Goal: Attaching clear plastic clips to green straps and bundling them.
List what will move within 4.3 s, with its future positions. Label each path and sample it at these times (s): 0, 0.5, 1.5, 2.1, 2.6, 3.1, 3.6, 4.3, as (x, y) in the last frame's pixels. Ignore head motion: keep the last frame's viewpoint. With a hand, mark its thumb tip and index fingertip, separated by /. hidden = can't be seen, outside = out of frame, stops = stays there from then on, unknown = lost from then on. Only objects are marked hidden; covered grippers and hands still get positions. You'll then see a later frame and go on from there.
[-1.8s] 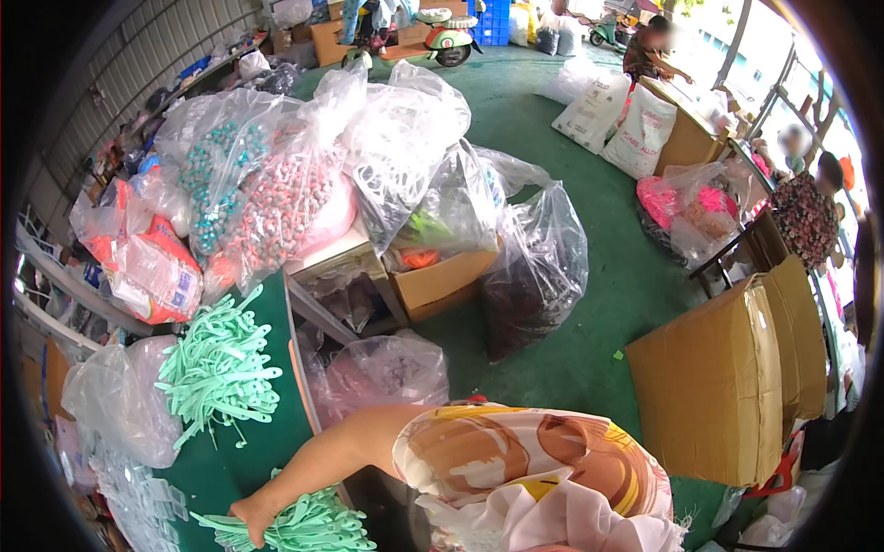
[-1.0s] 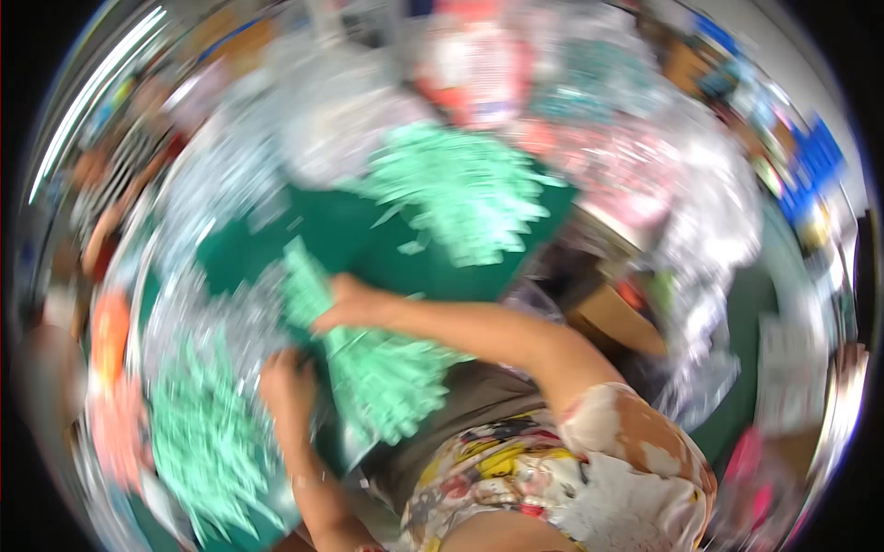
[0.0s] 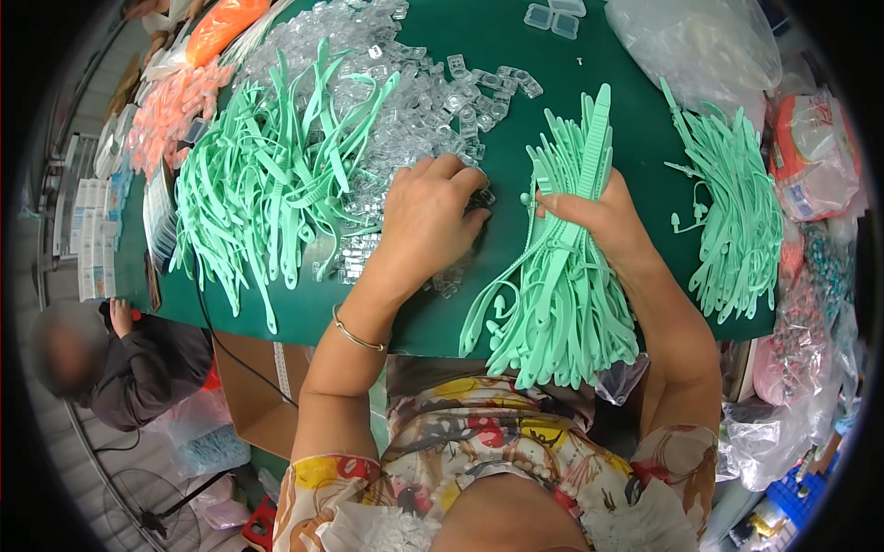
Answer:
left hand: (477, 209)/(479, 188) (499, 195)/(493, 181) (507, 186)/(502, 191) (528, 194)/(522, 210) (494, 168)/(486, 168) (474, 212)/(479, 197) (505, 178)/(502, 161) (514, 173)/(518, 180)
right hand: (550, 200)/(544, 181) (556, 193)/(549, 180) (546, 197)/(542, 171) (532, 217)/(535, 179) (552, 192)/(548, 174) (552, 192)/(548, 178) (546, 201)/(542, 180) (543, 202)/(539, 178)

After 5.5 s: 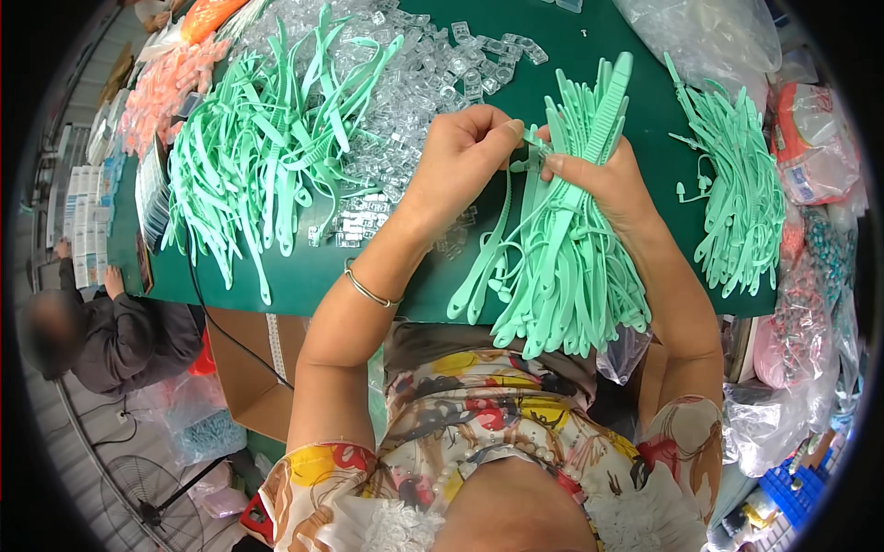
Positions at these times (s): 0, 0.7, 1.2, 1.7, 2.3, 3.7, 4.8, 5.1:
clear plastic clip: hidden hidden hidden hidden hidden hidden (525, 139) (541, 155)
left hand: (519, 124)/(517, 145) (538, 153)/(533, 152) (537, 149)/(534, 155) (531, 141)/(529, 148) (481, 154)/(487, 136) (467, 149)/(468, 133) (503, 146)/(514, 138) (535, 162)/(534, 153)

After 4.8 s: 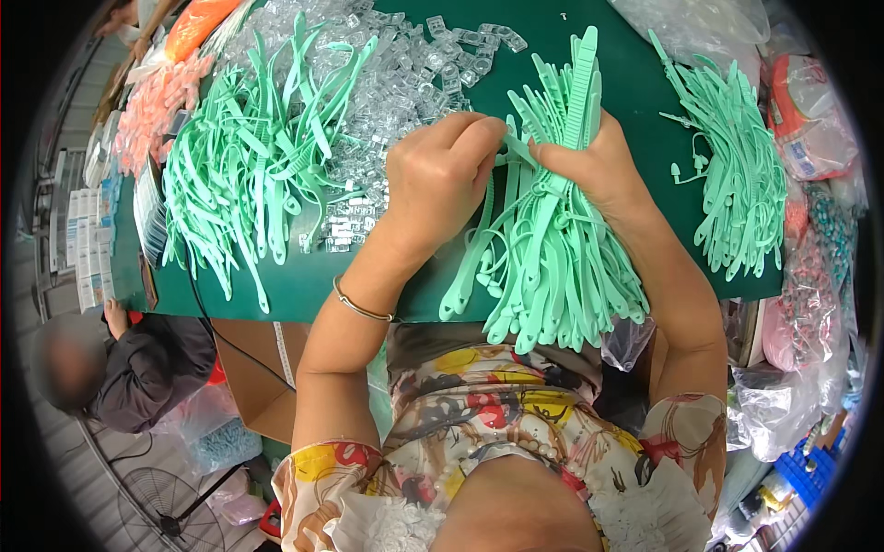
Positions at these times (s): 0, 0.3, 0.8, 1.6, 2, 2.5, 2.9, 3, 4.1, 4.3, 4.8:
clear plastic clip: (507, 130) (524, 145) (518, 140) (508, 133) (522, 121) (527, 121) hidden hidden hidden hidden hidden
left hand: (486, 139)/(495, 129) (518, 153)/(516, 144) (523, 145)/(510, 167) (501, 123)/(500, 149) (521, 120)/(520, 127) (509, 119)/(515, 121) (460, 158)/(464, 140) (460, 155)/(462, 138) (503, 150)/(494, 160) (514, 151)/(503, 165) (499, 136)/(495, 148)

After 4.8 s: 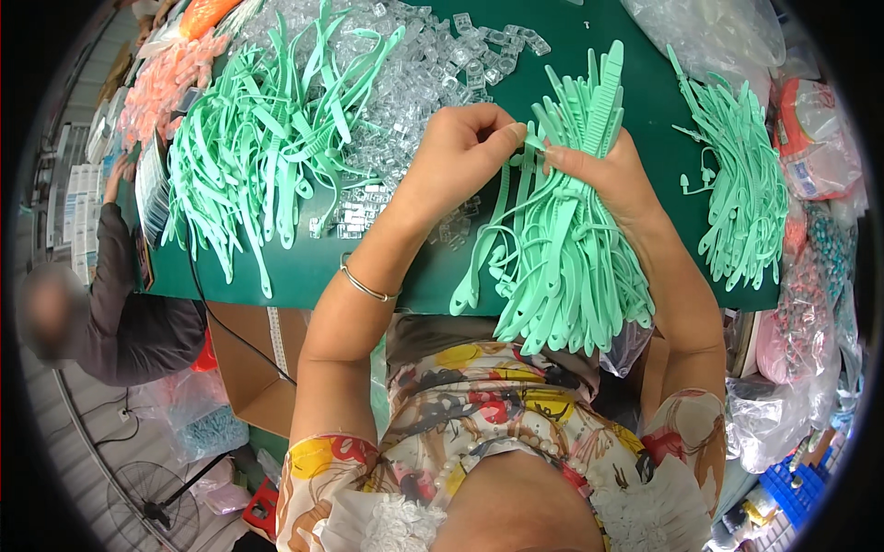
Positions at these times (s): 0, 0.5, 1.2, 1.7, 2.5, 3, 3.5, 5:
bundle of mint green straps: (576, 214) (583, 211) (583, 209) (533, 208) (506, 195) (513, 195) (564, 216) (582, 215)
left hand: (522, 132)/(516, 144) (486, 120)/(483, 104) (471, 133)/(471, 122) (444, 140)/(437, 127) (461, 136)/(433, 119) (464, 120)/(443, 112) (498, 126)/(488, 126) (505, 132)/(498, 141)
right hand: (551, 153)/(550, 133) (568, 143)/(567, 130) (559, 133)/(559, 123) (506, 132)/(503, 102) (483, 116)/(487, 78) (484, 123)/(486, 80) (542, 148)/(536, 122) (556, 147)/(555, 127)

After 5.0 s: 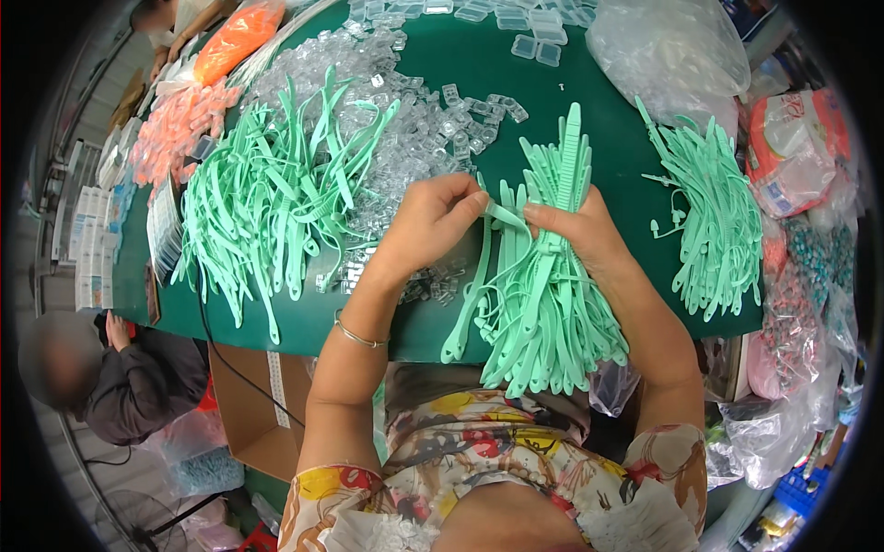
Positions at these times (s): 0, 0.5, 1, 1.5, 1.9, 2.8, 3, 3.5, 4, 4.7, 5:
left hand: (485, 200)/(480, 208) (509, 213)/(502, 230) (490, 188)/(486, 197) (462, 210)/(466, 197) (488, 200)/(488, 190) (495, 193)/(501, 185) (497, 195)/(499, 189) (499, 202)/(501, 193) (489, 194)/(483, 207) (494, 188)/(493, 205) (494, 193)/(487, 192)
right hand: (529, 210)/(529, 192) (517, 231)/(517, 195) (529, 216)/(529, 197) (531, 213)/(527, 191) (532, 214)/(528, 182) (528, 216)/(529, 187) (526, 216)/(531, 186) (525, 220)/(525, 185) (535, 211)/(537, 182) (521, 226)/(524, 195) (533, 207)/(531, 190)

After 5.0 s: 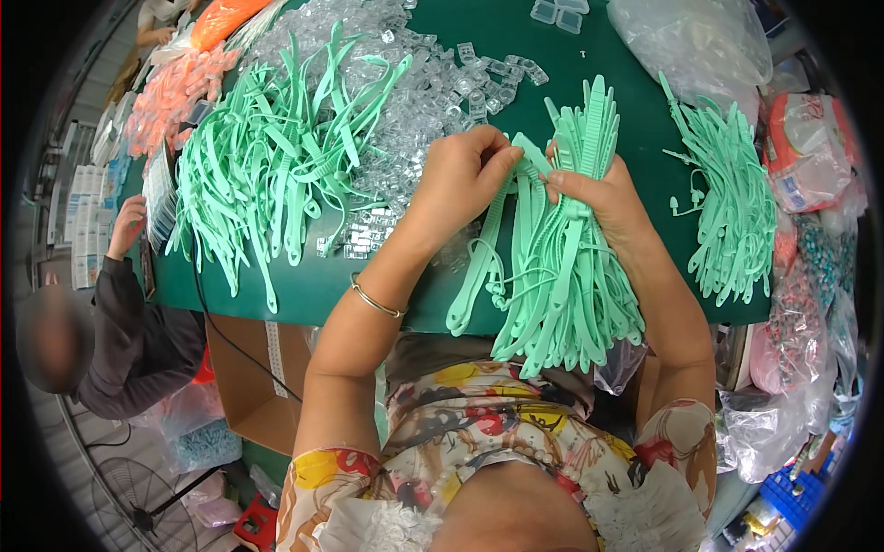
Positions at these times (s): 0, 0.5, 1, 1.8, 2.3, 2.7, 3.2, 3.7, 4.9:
clear plastic clip: hidden hidden hidden (512, 148) (530, 166) hidden hidden hidden hidden
left hand: (512, 157)/(504, 155) (482, 157)/(488, 139) (480, 161)/(485, 150) (509, 150)/(511, 147) (519, 168)/(515, 176) (506, 161)/(492, 178) (530, 168)/(521, 182) (484, 182)/(479, 166) (510, 172)/(507, 157)
right hand: (555, 173)/(552, 156) (556, 174)/(552, 155) (556, 177)/(551, 158) (548, 182)/(546, 160) (546, 185)/(544, 160) (551, 176)/(550, 160) (535, 193)/(542, 162) (558, 178)/(557, 165) (547, 193)/(541, 156)

